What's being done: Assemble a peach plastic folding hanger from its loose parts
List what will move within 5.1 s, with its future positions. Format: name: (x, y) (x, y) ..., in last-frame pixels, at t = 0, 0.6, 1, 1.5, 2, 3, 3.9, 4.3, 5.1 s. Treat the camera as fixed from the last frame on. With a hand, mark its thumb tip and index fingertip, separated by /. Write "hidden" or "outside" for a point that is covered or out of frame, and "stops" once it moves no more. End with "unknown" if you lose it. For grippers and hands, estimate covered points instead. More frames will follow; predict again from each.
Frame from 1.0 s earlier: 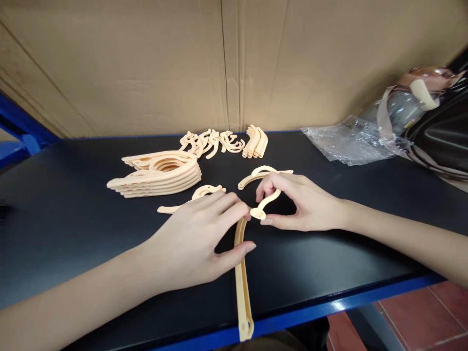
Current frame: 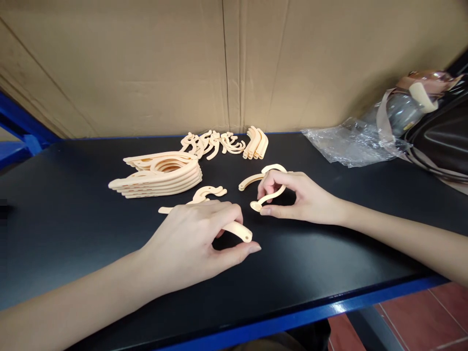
peach plastic hanger hook: (282, 186) (283, 193) (281, 198) (277, 189) (273, 188) (269, 193) (269, 193) (268, 193) (271, 189)
peach curved hanger arm: (230, 227) (234, 221) (243, 231) (237, 230) (239, 219) (243, 223) (245, 228) (246, 229) (244, 225)
left hand: (252, 239)/(237, 233) (248, 225)/(242, 223) (254, 242)/(228, 235) (252, 237)/(232, 235) (235, 221)/(234, 224) (247, 228)/(246, 220) (249, 231)/(246, 224) (248, 231)/(244, 226) (250, 232)/(235, 231)
right hand: (261, 216)/(278, 201) (263, 224)/(284, 209) (262, 225)/(278, 220) (261, 212)/(259, 215) (261, 210)/(255, 211) (268, 218)/(265, 217) (267, 215)/(264, 215) (266, 215)/(264, 216) (265, 211)/(262, 212)

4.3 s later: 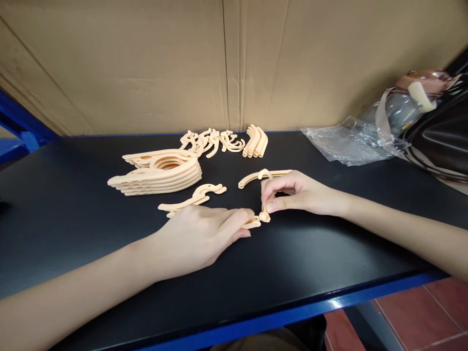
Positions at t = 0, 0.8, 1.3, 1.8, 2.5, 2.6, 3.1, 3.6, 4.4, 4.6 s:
peach plastic hanger hook: (268, 190) (271, 186) (267, 190) (267, 191) (269, 196) (270, 196) (275, 194) (280, 194) stops
left hand: (248, 227)/(244, 222) (251, 228)/(235, 228) (253, 230)/(238, 228) (255, 231)/(238, 230) (257, 234)/(238, 234) (258, 234)/(238, 233) (254, 231)/(236, 230) (254, 226)/(237, 227) (254, 229)/(236, 229) (254, 231)/(236, 230)

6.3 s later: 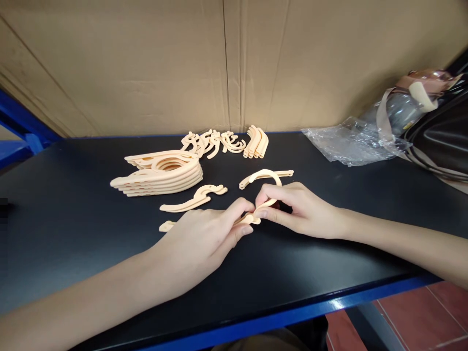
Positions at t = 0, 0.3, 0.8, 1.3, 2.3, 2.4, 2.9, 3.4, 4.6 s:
peach plastic hanger hook: (278, 186) (255, 185) (242, 179) (242, 180) (247, 178) (246, 179) (250, 183) (250, 183) (247, 185)
peach curved hanger arm: (238, 222) (229, 236) (202, 247) (203, 245) (205, 244) (204, 242) (202, 249) (200, 249) (210, 244)
peach curved hanger arm: (265, 175) (265, 175) (259, 186) (268, 199) (261, 208) (261, 207) (263, 211) (262, 215) (268, 212)
left hand: (246, 222)/(246, 225) (254, 223)/(251, 225) (246, 203)/(250, 207) (246, 197)/(248, 209) (245, 197)/(259, 203) (245, 196)/(259, 203) (248, 203)/(258, 210) (250, 209)/(259, 215) (253, 212)/(245, 237)
right hand: (258, 217)/(265, 218) (271, 187)/(266, 162) (259, 190)/(253, 184) (268, 201)/(260, 202) (254, 216)/(259, 210) (255, 215)/(258, 209) (255, 218)/(265, 213) stops

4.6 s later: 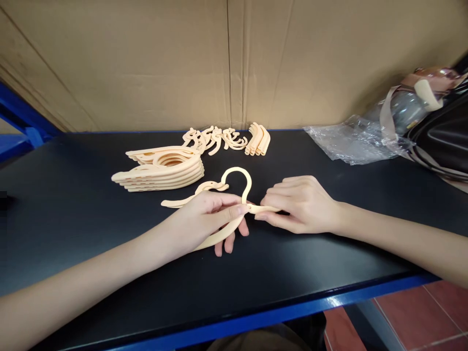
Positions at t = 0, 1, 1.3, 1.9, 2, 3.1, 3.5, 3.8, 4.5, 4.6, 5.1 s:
peach plastic hanger hook: (249, 181) (248, 175) (249, 181) (255, 189) (255, 189) (263, 177) (264, 178) (264, 178) hidden hidden hidden
peach curved hanger arm: (212, 239) (222, 237) (242, 221) (239, 232) (240, 233) (271, 210) (269, 202) (264, 199) stops
peach curved hanger arm: (269, 209) (253, 176) (253, 181) (260, 189) (259, 188) (260, 168) stops
peach hanger end piece with clip: (197, 195) (197, 195) (197, 195) (197, 195) (197, 195) (197, 195) (197, 195) (197, 195) (218, 186) (231, 192) (228, 195)
left hand: (254, 208)/(247, 233) (259, 216)/(244, 232) (262, 225)/(249, 239) (260, 242)/(253, 238) (259, 243)/(253, 239) (239, 219)/(258, 213) (237, 213)/(253, 203) (228, 210)/(229, 182) (204, 203)/(225, 186) (208, 200)/(225, 185) (206, 197)/(221, 186)
right hand: (258, 216)/(269, 212) (257, 209)/(257, 196) (256, 221)/(252, 201) (259, 210)/(260, 202) (258, 209)/(259, 202) (276, 172)/(266, 181) (276, 172)/(268, 183) (275, 172)/(267, 180) (263, 196)/(259, 198) (263, 196)/(259, 198) (262, 206)/(259, 202)

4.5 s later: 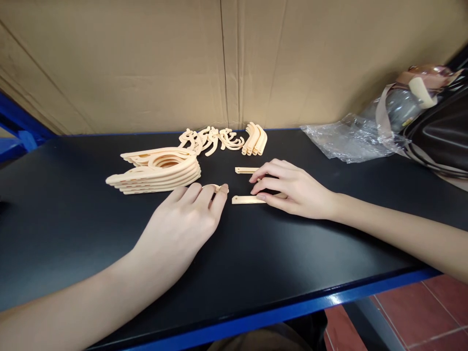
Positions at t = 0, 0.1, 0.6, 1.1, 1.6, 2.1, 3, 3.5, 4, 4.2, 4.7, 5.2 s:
peach hanger end piece with clip: (213, 187) (226, 193) (224, 196) (225, 198) (226, 201) (179, 199) (203, 206) (205, 206) (204, 205) (203, 209) stops
left hand: (199, 205)/(221, 187) (203, 202)/(221, 186) (201, 199)/(217, 187) (202, 200)/(218, 189) (203, 200)/(219, 189) (207, 206)/(231, 191) (230, 211)/(214, 221) (241, 216)/(223, 215) (241, 210)/(222, 217) (247, 220)/(221, 219) (243, 218)/(217, 224) (242, 217)/(212, 226)
right hand: (259, 197)/(256, 198) (259, 197)/(256, 199) (258, 207)/(255, 203) (259, 207)/(256, 203) (258, 207)/(257, 203) (257, 207)/(256, 202) (258, 208)/(256, 204) (258, 207)/(256, 204) (258, 208)/(255, 206) (258, 209)/(256, 206) (259, 212)/(255, 209) (259, 214)/(256, 210)

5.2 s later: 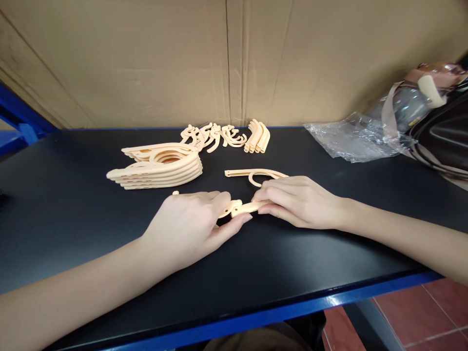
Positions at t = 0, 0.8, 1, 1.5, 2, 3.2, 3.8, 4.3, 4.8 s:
peach plastic hanger hook: (253, 178) (259, 173) (261, 172) (260, 173) stops
peach curved hanger arm: (257, 172) (264, 160) (265, 159) (264, 161) (264, 163) (267, 165) (265, 170) (265, 168) (264, 166)

